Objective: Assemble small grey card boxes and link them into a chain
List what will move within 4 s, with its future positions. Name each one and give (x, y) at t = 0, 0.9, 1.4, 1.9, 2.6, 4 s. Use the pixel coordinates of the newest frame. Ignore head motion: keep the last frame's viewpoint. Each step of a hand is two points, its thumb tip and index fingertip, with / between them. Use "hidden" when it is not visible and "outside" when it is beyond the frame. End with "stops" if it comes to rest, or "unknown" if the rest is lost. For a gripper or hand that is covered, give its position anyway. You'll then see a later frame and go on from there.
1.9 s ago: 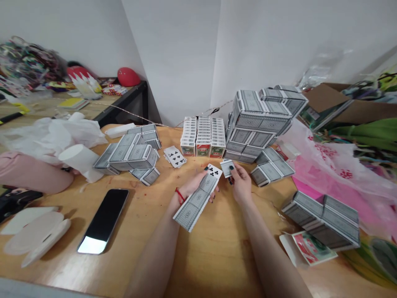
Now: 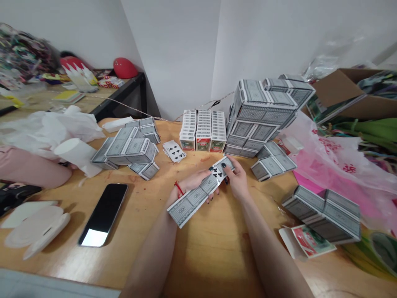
strip of linked grey playing cards: (195, 197) (196, 200) (198, 204) (196, 208) stops
grey-backed playing card: (225, 166) (225, 165) (224, 166) (222, 167) (220, 170) (215, 174)
left hand: (212, 171)/(220, 186) (220, 182)/(221, 185) (223, 188)/(222, 192) (221, 193)/(219, 197) (218, 194)/(216, 198) (219, 191)/(213, 193)

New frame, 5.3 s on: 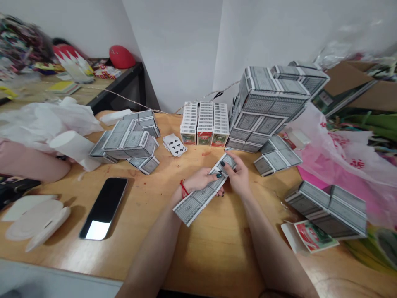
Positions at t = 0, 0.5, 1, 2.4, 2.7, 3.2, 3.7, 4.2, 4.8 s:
strip of linked grey playing cards: (200, 195) (199, 195) (199, 196) (220, 200) (218, 201) (218, 202) (213, 185) (209, 185) (220, 182)
grey-backed playing card: (225, 164) (224, 165) (221, 167) (233, 169) (232, 170) (229, 168) (217, 156) (216, 156) hidden
left hand: (225, 178)/(225, 182) (223, 176)/(223, 183) (224, 176)/(224, 182) (233, 182)/(231, 184) (234, 182)/(232, 185) (233, 175)/(233, 175) (213, 161)/(214, 159) (208, 159)/(211, 161) (204, 154)/(206, 152)
right hand: (226, 164)/(226, 152) (224, 166)/(225, 154) (222, 168)/(222, 155) (242, 157)/(238, 159) (241, 158)/(235, 160) (236, 158)/(227, 156) (222, 164)/(220, 163) (216, 168)/(218, 165) (216, 172)/(214, 170)

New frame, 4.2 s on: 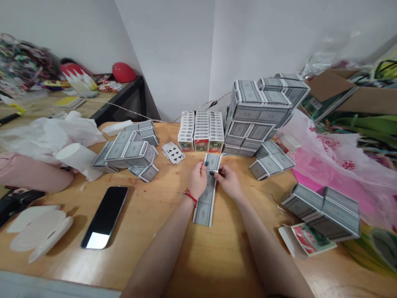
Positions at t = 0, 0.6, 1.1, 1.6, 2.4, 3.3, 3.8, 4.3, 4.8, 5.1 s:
strip of linked grey playing cards: (207, 190) (217, 187) (217, 187) (224, 185) (225, 186) (215, 169) (216, 167) (215, 170) stops
left hand: (205, 166)/(208, 167) (200, 161)/(203, 159) (203, 164)/(206, 153) (203, 164)/(204, 150) (208, 164)/(209, 164) (211, 171)/(211, 160) (216, 178)/(215, 162) (214, 177)/(211, 162) (207, 174)/(207, 160) (207, 174)/(207, 160)
right hand: (213, 174)/(215, 171) (213, 178)/(211, 176) (211, 178)/(216, 177) (225, 171)/(224, 171) unknown

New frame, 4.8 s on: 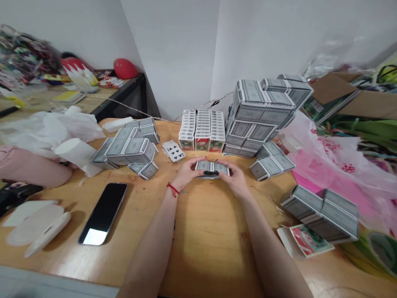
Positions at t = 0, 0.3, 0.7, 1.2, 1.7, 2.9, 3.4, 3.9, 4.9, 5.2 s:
strip of linked grey playing cards: (213, 169) (212, 169) (213, 171) (212, 164) (215, 165) (218, 162) (217, 163) (217, 164) (215, 166) (214, 167)
grey-backed playing card: (174, 151) (174, 151) (174, 151) (174, 151) (174, 151) (172, 149) (191, 157) (193, 160) (191, 162) (190, 163)
left hand: (207, 173)/(207, 159) (207, 173)/(207, 160) (207, 176)/(208, 161) (211, 170)/(203, 149) (212, 167)/(205, 156) (168, 157)/(165, 149) (186, 157)/(184, 149) (187, 158)/(186, 151) (192, 160)/(190, 153) (190, 159)/(188, 158)
right hand: (218, 173)/(217, 162) (217, 174)/(217, 163) (218, 176)/(217, 164) (214, 174)/(222, 156) (216, 172)/(218, 168) (222, 167)/(224, 161) (225, 168)/(226, 158) (225, 169)/(226, 160) (221, 170)/(223, 162) (220, 171)/(222, 163)

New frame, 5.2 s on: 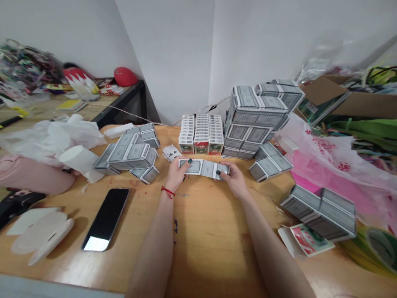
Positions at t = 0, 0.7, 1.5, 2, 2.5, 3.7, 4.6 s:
left hand: (191, 162)/(189, 161) (192, 162)/(191, 162) (195, 163)/(193, 164) (196, 163)/(195, 164) (198, 163)/(196, 165) (195, 163)/(194, 165) (199, 166)/(202, 164)
right hand: (220, 173)/(222, 165) (220, 174)/(220, 165) (220, 174)/(220, 166) (220, 174)/(220, 165) (219, 175)/(218, 166) (212, 184)/(213, 167) (213, 185)/(214, 169)

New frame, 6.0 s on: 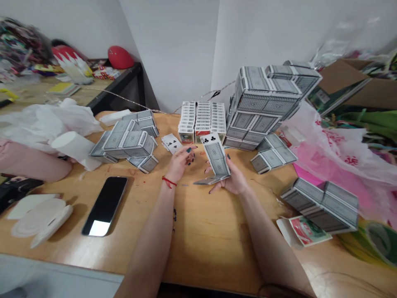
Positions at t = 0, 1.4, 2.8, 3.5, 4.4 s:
strip of linked grey playing cards: (218, 167) (215, 203) (223, 172) (208, 162) (208, 163)
left hand: (190, 152)/(195, 148) (197, 151)/(197, 155) (178, 145)/(189, 142) (201, 161)/(201, 151) (205, 164)/(203, 158)
right hand: (227, 157)/(207, 162) (200, 175)/(201, 175) (226, 161)/(217, 154) (213, 173)/(214, 156) (211, 175)/(215, 160)

